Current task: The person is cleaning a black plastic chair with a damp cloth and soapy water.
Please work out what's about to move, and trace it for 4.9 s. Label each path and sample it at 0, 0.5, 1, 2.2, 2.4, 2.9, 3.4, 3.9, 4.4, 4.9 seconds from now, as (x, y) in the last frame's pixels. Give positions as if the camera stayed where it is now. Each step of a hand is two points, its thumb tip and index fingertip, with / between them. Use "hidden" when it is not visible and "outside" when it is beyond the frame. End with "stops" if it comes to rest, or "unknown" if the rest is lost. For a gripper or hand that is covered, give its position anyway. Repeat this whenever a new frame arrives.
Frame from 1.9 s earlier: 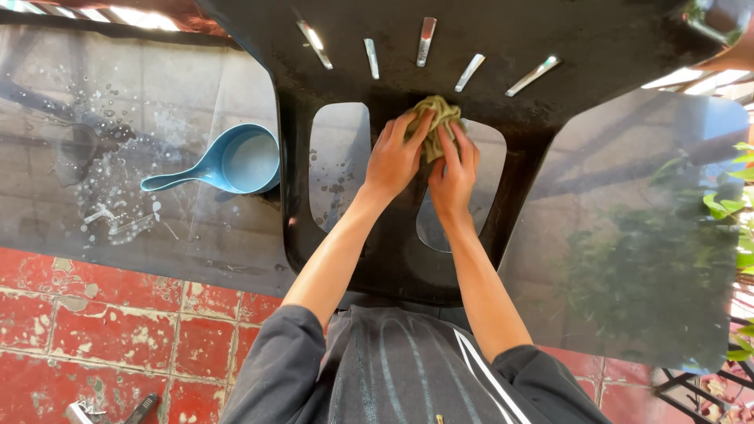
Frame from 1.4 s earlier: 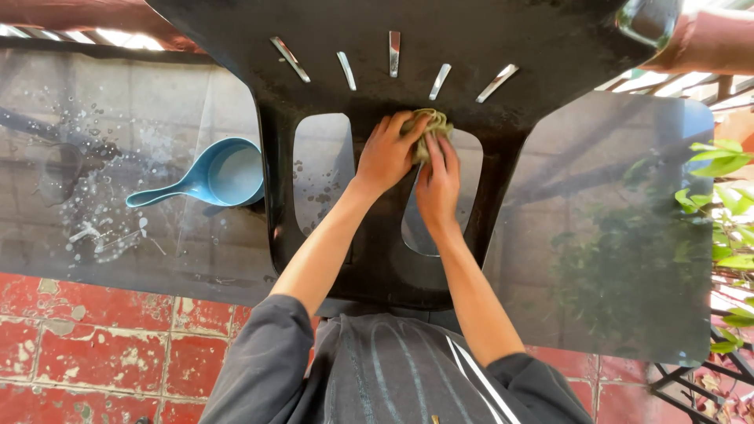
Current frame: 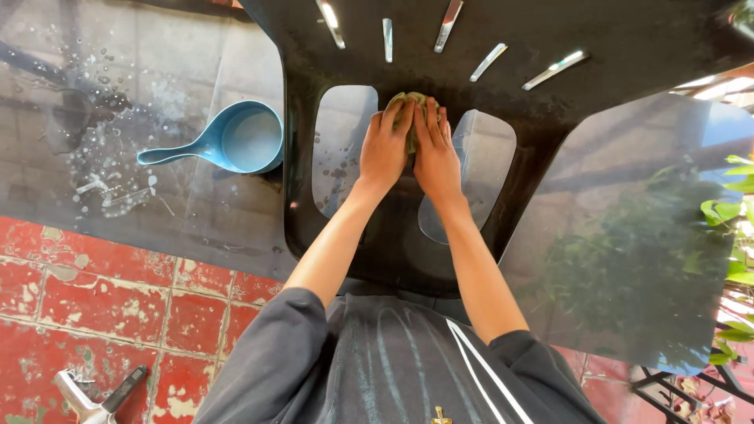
light green cloth: (410, 113) (395, 234) (410, 149) (433, 249) (424, 235) (434, 259) (432, 244) (475, 234) (451, 269) (456, 285)
left hand: (401, 136)/(410, 99) (372, 261)/(380, 231) (390, 179)/(398, 138) (422, 272)/(419, 243) (409, 258)/(406, 230) (416, 278)/(413, 252) (418, 267)/(418, 238) (459, 246)/(469, 221) (430, 287)/(441, 261) (446, 313)/(441, 284)
right hand: (426, 150)/(420, 109) (408, 259)/(394, 234) (413, 177)/(409, 143) (433, 275)/(431, 248) (421, 260)/(416, 234) (430, 280)/(425, 256) (430, 268)/(430, 242) (461, 256)/(479, 231) (445, 295)/(449, 266) (454, 318)/(450, 288)

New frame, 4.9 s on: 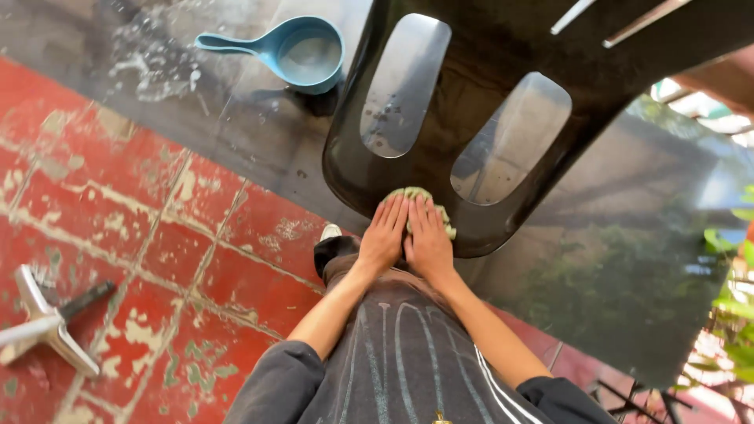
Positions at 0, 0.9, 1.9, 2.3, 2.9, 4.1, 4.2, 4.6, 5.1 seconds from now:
light green cloth: (418, 205) (389, 214) (371, 192) (422, 247) (342, 204) (325, 85) (327, 88) (323, 97) (287, 107)
left hand: (402, 230)/(405, 201) (367, 230)/(370, 208) (353, 216)/(365, 194) (392, 259)/(407, 237) (332, 222)/(324, 208) (315, 114)/(317, 109) (319, 113)/(321, 107) (307, 120)/(312, 109) (291, 126)/(290, 89)
right hand: (409, 235)/(412, 203) (383, 237)/(378, 206) (378, 218)/(373, 183) (424, 265)/(420, 234) (360, 221)/(353, 199) (325, 110)/(326, 96) (325, 107)/(330, 97) (323, 117)/(324, 106) (299, 105)/(292, 95)

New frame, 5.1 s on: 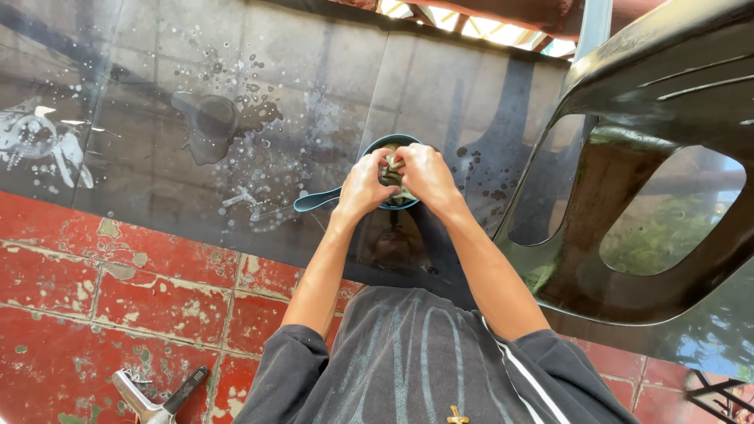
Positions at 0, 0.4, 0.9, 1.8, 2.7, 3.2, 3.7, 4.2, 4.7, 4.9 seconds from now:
light green cloth: (392, 172) (420, 155) (408, 161) (408, 160) (398, 158) (406, 159) stops
left hand: (397, 187)/(391, 154) (406, 161)/(401, 141) (408, 173)/(398, 153) (414, 181)/(403, 150) (398, 186)/(399, 157) (410, 180)/(407, 160) (403, 188)/(395, 179) (400, 167)/(402, 149) (408, 190)/(397, 151) (409, 181)/(401, 145)
right hand: (405, 169)/(397, 160) (439, 152)/(440, 140) (414, 174)/(409, 151) (409, 188)/(409, 148) (417, 177)/(413, 140) (426, 172)/(416, 152) (411, 172)/(402, 141) (417, 170)/(415, 156) (409, 175)/(413, 153) (407, 174)/(415, 157)

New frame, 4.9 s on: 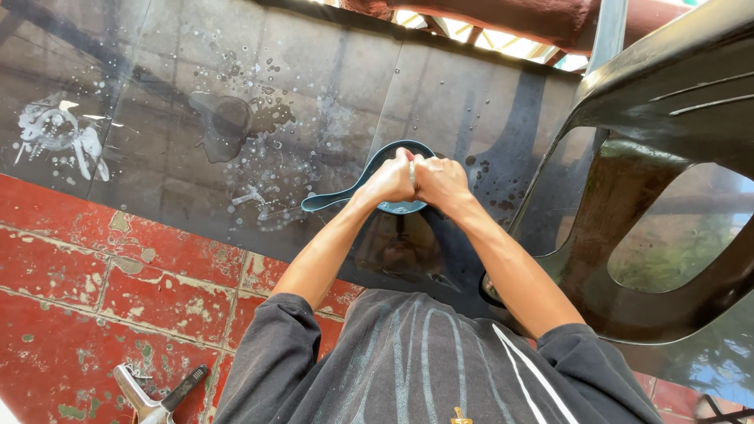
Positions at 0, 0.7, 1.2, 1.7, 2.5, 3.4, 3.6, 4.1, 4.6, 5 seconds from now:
light green cloth: (412, 174) (414, 163) (411, 173) (411, 182) (411, 181) (410, 176) (411, 180) (457, 187) (550, 221) (579, 222)
left hand: (415, 195)/(408, 158) (409, 175)/(403, 157) (412, 199)/(410, 188) (407, 183)/(404, 177) (406, 180)/(402, 172) (404, 176)/(400, 167) (407, 193)/(402, 162) (456, 194)/(458, 167) (573, 238)/(561, 199) (574, 240)/(560, 234)
right hand: (413, 188)/(422, 171) (420, 175)/(425, 137) (417, 176)/(411, 151) (416, 179)/(414, 162) (415, 183)/(417, 175) (415, 180)/(416, 169) (415, 195)/(413, 162) (502, 192)/(486, 179) (554, 238)/(569, 234) (597, 234)/(579, 212)

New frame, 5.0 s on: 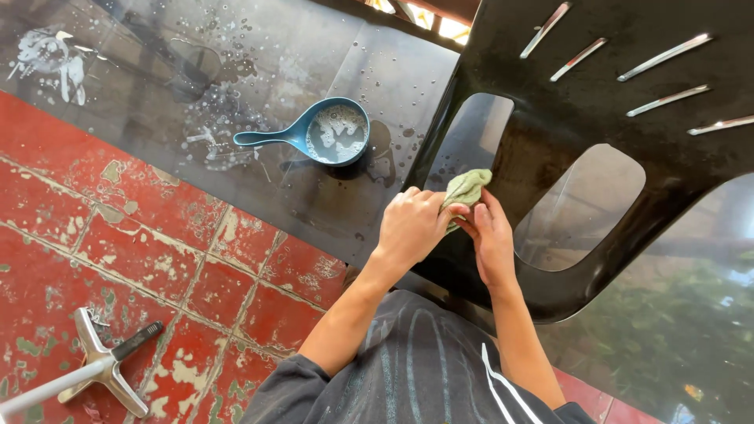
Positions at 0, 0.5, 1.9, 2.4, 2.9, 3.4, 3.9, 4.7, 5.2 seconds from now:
light green cloth: (465, 192) (453, 205) (425, 144) (412, 153) (402, 216) (425, 230) (445, 256) (464, 251) (423, 228)
left hand: (456, 207)/(445, 201) (443, 176)/(424, 173) (425, 165)/(422, 141) (410, 168)/(408, 149) (386, 229)/(385, 213) (411, 260)/(409, 245) (413, 286)/(424, 265) (439, 280)/(445, 249) (423, 260)/(413, 225)
right hand: (480, 205)/(473, 185) (468, 201)/(469, 198) (415, 175)/(420, 150) (410, 186)/(412, 169) (412, 239)/(403, 224) (426, 255)/(415, 243) (445, 282)/(432, 266) (470, 276)/(464, 257) (431, 255)/(436, 225)

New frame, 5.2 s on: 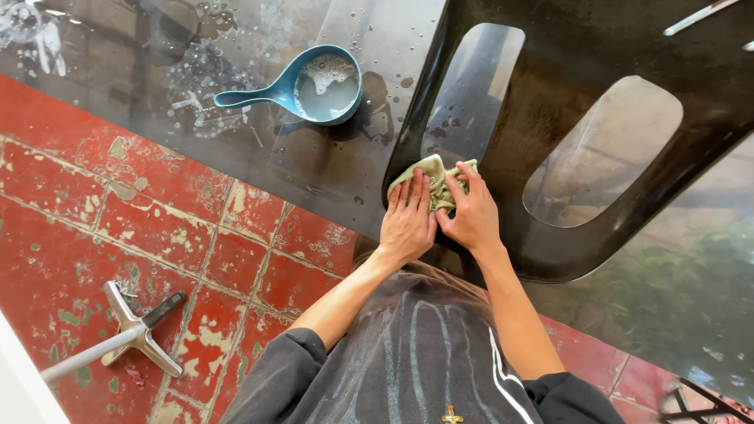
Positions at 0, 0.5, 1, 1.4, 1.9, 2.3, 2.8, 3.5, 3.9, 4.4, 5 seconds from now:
light green cloth: (434, 181) (431, 220) (455, 196) (436, 216) (423, 173) (422, 161) (409, 178) (416, 191) (417, 161) (457, 40) (498, 65)
left hand: (433, 214)/(423, 178) (417, 246)/(423, 212) (448, 223)/(451, 185) (421, 239)/(426, 210) (412, 204)/(416, 168) (414, 184)/(417, 152) (403, 201)/(405, 168) (403, 223)/(410, 189) (408, 195)/(417, 158) (451, 86)/(457, 36) (474, 95)/(486, 53)
right hand: (442, 209)/(447, 178) (439, 254)/(452, 218) (469, 233)/(467, 198) (448, 248)/(446, 213) (431, 211)/(426, 179) (413, 195)/(423, 164) (406, 217)/(409, 187) (414, 228)/(414, 202) (409, 202)/(414, 174) (439, 99)/(454, 62) (489, 109)/(490, 80)

